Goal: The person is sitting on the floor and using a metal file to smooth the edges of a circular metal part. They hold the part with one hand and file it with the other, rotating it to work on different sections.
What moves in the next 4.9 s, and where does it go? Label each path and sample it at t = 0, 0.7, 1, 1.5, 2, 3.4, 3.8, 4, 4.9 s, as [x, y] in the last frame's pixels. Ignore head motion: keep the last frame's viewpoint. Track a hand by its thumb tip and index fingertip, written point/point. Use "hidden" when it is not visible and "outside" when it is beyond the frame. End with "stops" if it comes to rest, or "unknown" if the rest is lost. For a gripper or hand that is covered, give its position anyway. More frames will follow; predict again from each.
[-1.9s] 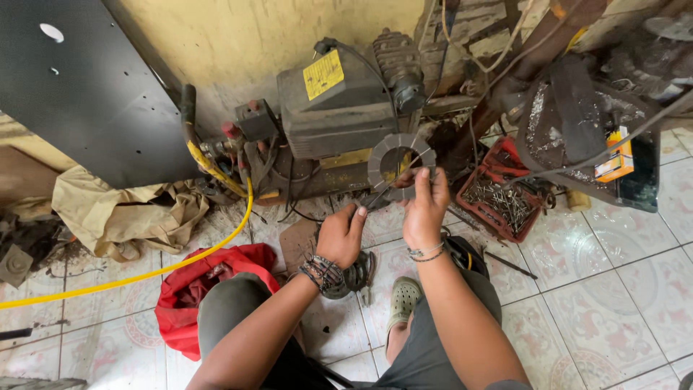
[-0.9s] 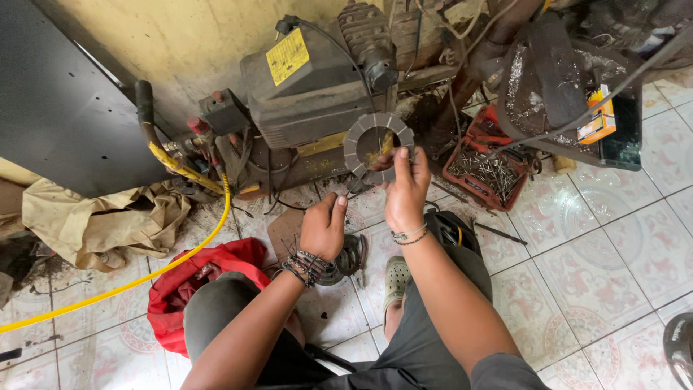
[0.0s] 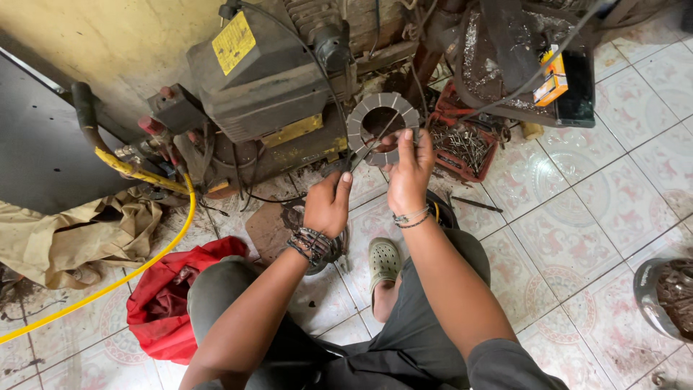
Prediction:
grey grooved ring-shaped clutch disc: [383, 129] [393, 133] [342, 161] [327, 173] [336, 177] [307, 140] [289, 134] [284, 134] [271, 132]
thin flat metal file blade: [358, 158] [335, 157] [290, 143] [301, 150] [354, 139] [348, 152] [330, 170] [322, 171] [319, 175]
left hand: [347, 173]/[345, 193] [326, 168]/[333, 191] [315, 170]/[320, 178] [316, 176]/[320, 183] [324, 181]/[326, 187] [309, 169]/[319, 171] [294, 162]/[304, 166] [290, 161]/[301, 167] [282, 159]/[292, 164]
right hand: [411, 130]/[401, 137] [421, 133]/[410, 139] [363, 144]/[359, 151] [322, 156]/[319, 149] [360, 134]/[348, 135] [337, 142]/[326, 142] [328, 157]/[332, 189] [322, 162]/[328, 190] [314, 167]/[313, 175]

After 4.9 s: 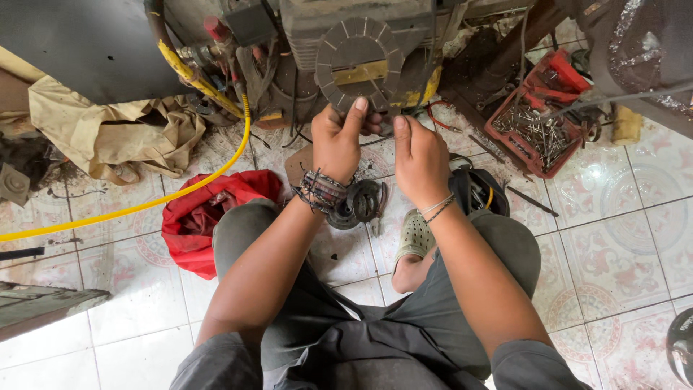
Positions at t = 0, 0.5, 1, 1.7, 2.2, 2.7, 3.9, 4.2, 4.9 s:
grey grooved ring-shaped clutch disc: [360, 65] [345, 60] [362, 68] [342, 49] [340, 49] [353, 68] [358, 69] [327, 57] [331, 50]
thin flat metal file blade: [402, 130] [398, 128] [401, 122] [396, 134] [391, 139] stops
left hand: [363, 101]/[373, 110] [351, 94]/[362, 103] [366, 101]/[374, 108] [344, 84]/[352, 94] [342, 82]/[351, 94] [353, 93]/[361, 104] [356, 96]/[366, 107] [331, 86]/[342, 97] [334, 80]/[343, 92]
right hand: [401, 119]/[392, 128] [397, 120]/[388, 130] [398, 114]/[394, 125] [402, 141]/[387, 100] [397, 151]/[371, 109] [396, 147]/[374, 106] [395, 147]/[373, 101] [392, 157]/[364, 113] [396, 151]/[369, 110]

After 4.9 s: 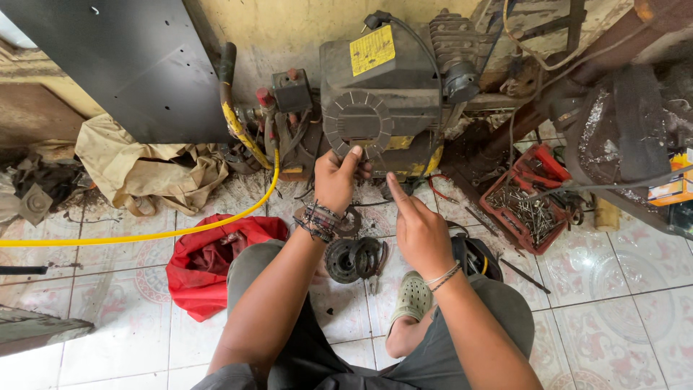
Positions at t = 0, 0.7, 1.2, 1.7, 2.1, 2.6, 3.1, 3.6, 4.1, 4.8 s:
grey grooved ring-shaped clutch disc: [358, 126] [359, 129] [360, 133] [358, 129] [357, 125] [372, 133] [373, 135] [367, 134] [372, 139] [379, 142]
left hand: [357, 148]/[364, 158] [360, 150]/[366, 161] [362, 156]/[368, 166] [359, 153]/[365, 163] [357, 150]/[362, 159] [371, 156]/[377, 166] [372, 159]/[379, 168] [366, 156]/[375, 167] [372, 160]/[377, 171] [378, 165]/[383, 176]
right hand: [406, 209]/[387, 174] [406, 211]/[386, 175] [405, 211]/[386, 174] [402, 208]/[384, 171] [415, 207]/[401, 174] [411, 206]/[396, 173] [408, 206]/[392, 170] [407, 207]/[388, 172] [409, 206]/[391, 170] [406, 200]/[391, 166]

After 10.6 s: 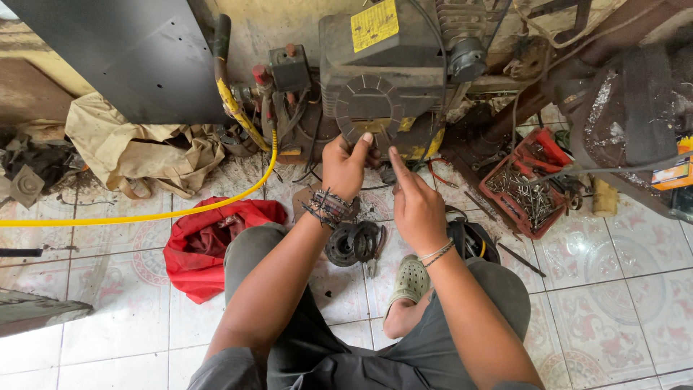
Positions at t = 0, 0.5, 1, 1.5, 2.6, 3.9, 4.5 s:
thin flat metal file blade: [406, 180] [403, 180] [399, 183] [399, 179] [402, 179] [404, 180] [425, 172]
right hand: [407, 183]/[390, 146] [405, 187]/[386, 150] [400, 188]/[381, 151] [401, 184]/[383, 147] [401, 188]/[383, 148] [403, 187]/[389, 153] [426, 174]/[431, 137]

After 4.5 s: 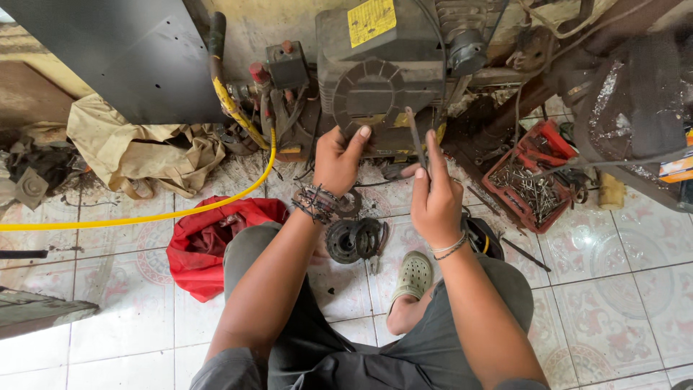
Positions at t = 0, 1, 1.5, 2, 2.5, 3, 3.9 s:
grey grooved ring-shaped clutch disc: [369, 99] [361, 130] [364, 144] [371, 162] [370, 161] [348, 152] [354, 157]
thin flat metal file blade: [424, 169] [412, 179] [401, 194] [394, 203] [387, 202] [380, 208] [382, 204]
left hand: [364, 128]/[371, 137] [358, 153]/[365, 166] [361, 170]/[366, 177] [366, 189]/[372, 193] [365, 189]/[370, 189] [347, 181]/[352, 186] [353, 185]/[357, 189]
right hand: [425, 171]/[430, 134] [410, 179]/[398, 163] [400, 172]/[380, 197] [397, 186]/[382, 210] [391, 192]/[379, 218] [383, 197]/[374, 224] [383, 196]/[375, 224]

